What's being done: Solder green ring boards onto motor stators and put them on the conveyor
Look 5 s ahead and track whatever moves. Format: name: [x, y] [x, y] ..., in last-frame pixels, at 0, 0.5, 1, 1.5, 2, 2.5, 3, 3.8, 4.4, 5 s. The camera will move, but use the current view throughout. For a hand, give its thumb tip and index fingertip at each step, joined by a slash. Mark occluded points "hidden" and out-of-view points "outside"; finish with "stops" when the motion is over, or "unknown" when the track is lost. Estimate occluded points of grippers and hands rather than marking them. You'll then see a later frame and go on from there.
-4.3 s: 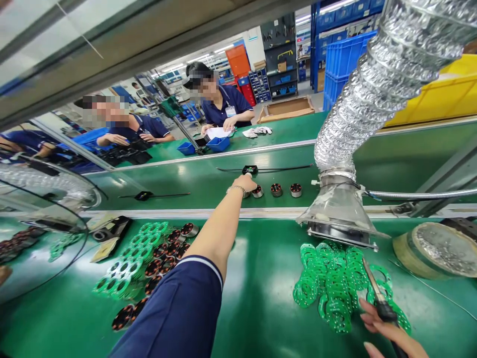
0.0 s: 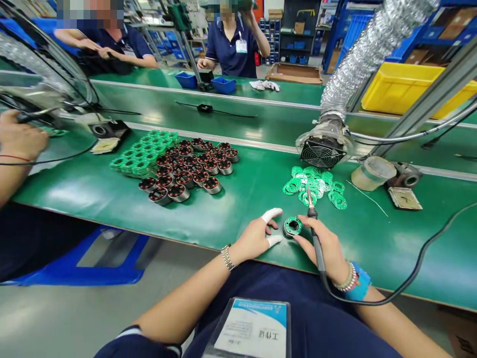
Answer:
left hand: [282, 238]/[282, 212] [291, 242]/[290, 216] [285, 232]/[286, 232] [280, 234]/[285, 233] [284, 226]/[283, 232] [288, 227]/[283, 235] [286, 229]/[287, 231] [292, 228]/[285, 233] [293, 222]/[290, 223] [286, 232]/[282, 241]

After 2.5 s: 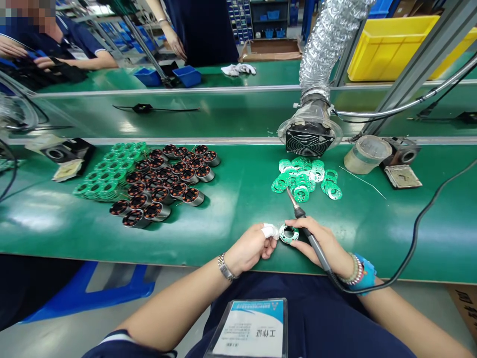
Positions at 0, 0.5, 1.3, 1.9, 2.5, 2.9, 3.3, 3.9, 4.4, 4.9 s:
soldering iron: [309, 233] [308, 233] [307, 233] [310, 234] [308, 240] [307, 239] [307, 240] [307, 239] [337, 217] [359, 190]
stator with green ring board: [288, 234] [289, 233] [290, 233] [290, 233] [289, 241] [291, 241] [292, 241] [293, 240] [293, 238] [251, 125]
left hand: [278, 231]/[274, 241] [277, 234]/[279, 235] [283, 233]/[277, 239] [283, 226]/[281, 226] [278, 237]/[275, 247] [273, 241]/[278, 237] [279, 234]/[275, 246] [286, 238]/[278, 238] [293, 261]/[295, 227] [258, 138]/[248, 131]
right hand: [293, 242]/[289, 226] [293, 242]/[290, 226] [293, 241]/[290, 225] [294, 243]/[292, 227] [290, 248]/[289, 231] [290, 249]/[289, 232] [291, 249]/[290, 232] [290, 247]/[289, 232] [317, 220]/[320, 205] [344, 189]/[345, 179]

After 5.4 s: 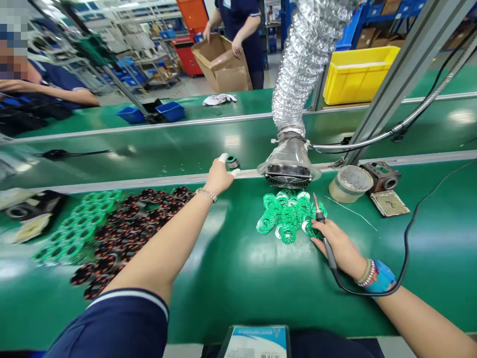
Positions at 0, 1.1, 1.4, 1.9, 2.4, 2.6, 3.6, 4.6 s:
soldering iron: [325, 237] [303, 261] [306, 264] [289, 298] [280, 294] [280, 289] [316, 315] [319, 309]
stator with green ring board: [232, 163] [129, 230] stops
copper-wound motor stator: hidden [206, 270] [229, 290] [231, 287] [245, 303] [241, 304] [246, 289] [246, 289]
green ring board: hidden hidden [295, 257] [272, 293] [266, 299] [266, 298] [269, 290] [269, 290]
left hand: [238, 172]/[226, 155] [222, 272]/[213, 273] [219, 294]/[220, 270] [238, 305]/[235, 273] [251, 320]/[248, 292] [247, 318]/[246, 294] [244, 301]/[256, 277] [244, 300]/[255, 278]
right hand: [316, 238]/[311, 226] [293, 260]/[285, 250] [294, 268]/[286, 258] [275, 305]/[269, 292] [265, 296]/[262, 282] [266, 292]/[260, 278] [295, 306]/[286, 302] [299, 301]/[289, 296]

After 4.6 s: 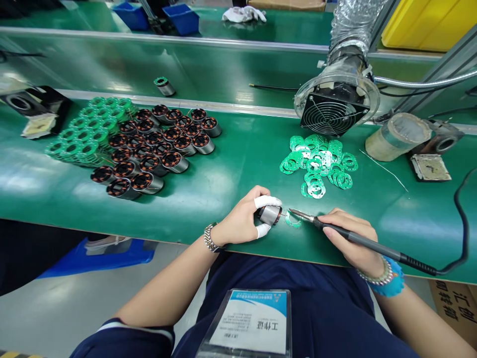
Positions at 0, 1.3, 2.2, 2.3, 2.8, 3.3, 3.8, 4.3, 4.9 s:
soldering iron: [350, 237] [347, 226] [296, 217] [294, 217] [299, 215] [312, 224] [305, 229] stops
copper-wound motor stator: [271, 214] [279, 222] [270, 223] [269, 223] [278, 223] stops
green ring board: [294, 219] [308, 223] [279, 221] stops
left hand: [267, 223]/[281, 205] [284, 239]/[280, 204] [285, 232]/[274, 213] [284, 231]/[272, 214] [278, 230]/[275, 204] [280, 233]/[280, 209] [273, 231]/[280, 214] [264, 216]/[263, 217] [278, 224]/[273, 223]
right hand: [326, 230]/[318, 223] [316, 232]/[321, 204] [276, 235]/[274, 210] [276, 234]/[274, 210] [281, 242]/[279, 209] [293, 233]/[290, 213] [290, 232]/[283, 217] [289, 231]/[282, 217] [287, 229]/[280, 213]

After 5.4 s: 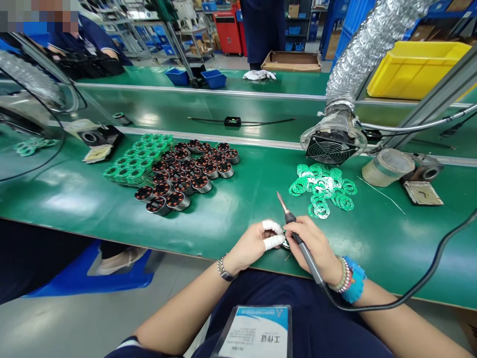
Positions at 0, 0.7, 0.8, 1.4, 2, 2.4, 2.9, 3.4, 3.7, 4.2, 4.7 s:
soldering iron: [302, 245] [341, 258] [341, 257] [342, 256] [311, 244] [314, 246] [300, 246] [344, 265] [344, 265] [339, 257] [312, 244]
left hand: [289, 240]/[283, 237] [283, 234]/[278, 234] [283, 234]/[279, 234] [282, 233]/[279, 234] [275, 236]/[274, 232] [293, 243]/[287, 243] [288, 242]/[284, 242] [286, 243]/[281, 242] [285, 242]/[281, 243] [285, 242]/[281, 242] [282, 262]/[283, 244]
right hand: [291, 239]/[282, 231] [317, 252]/[306, 242] [316, 250]/[307, 244] [319, 251]/[309, 242] [295, 247]/[290, 230] [296, 246]/[291, 230] [291, 242]/[282, 238] [321, 258]/[310, 248] [319, 258]/[307, 252] [319, 254]/[309, 243] [297, 249]/[292, 234]

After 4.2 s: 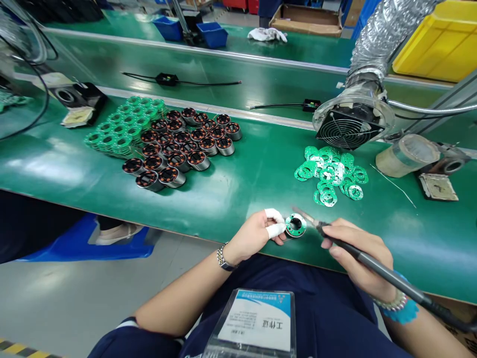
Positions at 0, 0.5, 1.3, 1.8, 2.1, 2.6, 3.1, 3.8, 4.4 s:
soldering iron: [353, 252] [319, 233] [326, 238] [320, 238] [347, 256] [362, 273] [355, 252] [321, 226] [321, 227]
left hand: [289, 229]/[284, 229] [285, 248]/[286, 230] [302, 236]/[295, 238] [295, 236]/[293, 238] [292, 236]/[286, 236] [291, 234]/[287, 234] [291, 234]/[286, 232] [291, 229]/[287, 230] [282, 235]/[287, 224]
right hand: [329, 245]/[320, 233] [302, 237]/[298, 221] [310, 232]/[303, 227] [305, 236]/[301, 231] [325, 248]/[319, 242] [332, 260]/[320, 255] [330, 246]/[324, 235] [303, 233]/[304, 216] [304, 233]/[304, 218]

